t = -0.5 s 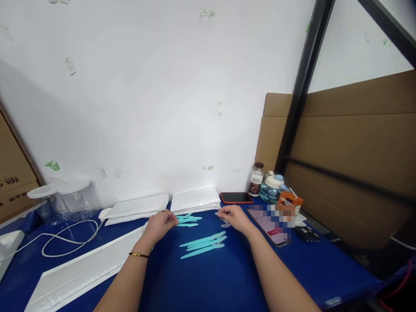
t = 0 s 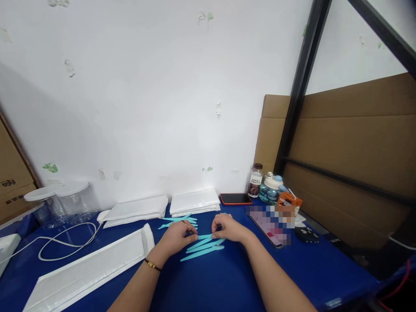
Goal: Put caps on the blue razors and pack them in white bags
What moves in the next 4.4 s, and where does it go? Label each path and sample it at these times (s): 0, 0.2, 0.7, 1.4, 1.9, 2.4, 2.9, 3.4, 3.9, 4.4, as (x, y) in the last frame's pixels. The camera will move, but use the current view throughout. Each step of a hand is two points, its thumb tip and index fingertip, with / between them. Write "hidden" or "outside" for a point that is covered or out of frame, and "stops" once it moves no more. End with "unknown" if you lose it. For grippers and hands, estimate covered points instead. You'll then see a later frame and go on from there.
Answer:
blue razor: (202, 237) (198, 230) hidden hidden hidden hidden hidden hidden hidden hidden
blue razor: (203, 244) (203, 244) (203, 237) (180, 224) hidden hidden hidden hidden hidden hidden
blue razor: (206, 246) (206, 246) (206, 246) (206, 246) (202, 237) (179, 226) hidden hidden hidden hidden
blue razor: (202, 253) (202, 253) (202, 253) (202, 253) (202, 253) (202, 253) (199, 248) (203, 235) (192, 221) (195, 223)
clear razor cap: hidden hidden (216, 235) (222, 217) hidden hidden hidden hidden hidden hidden
clear razor cap: hidden hidden (221, 241) (221, 241) (214, 237) (220, 224) hidden hidden hidden hidden
clear razor cap: (219, 248) (219, 248) (219, 248) (219, 248) (219, 248) (219, 248) (212, 245) (214, 234) (214, 214) (209, 221)
left hand: (196, 234)/(195, 235) (188, 228)/(188, 233) (194, 232)/(194, 231) (178, 227)/(179, 223) (198, 240)/(198, 240) (178, 229)/(179, 224) (195, 246)/(193, 248) (199, 233)/(200, 236) (189, 224)/(185, 231) (191, 225)/(188, 233)
right hand: (211, 239)/(214, 235) (214, 229)/(216, 228) (216, 238)/(216, 234) (222, 224)/(223, 222) (214, 240)/(215, 237) (222, 229)/(223, 226) (214, 250)/(215, 244) (215, 238)/(219, 234) (216, 216)/(215, 216) (209, 220)/(208, 222)

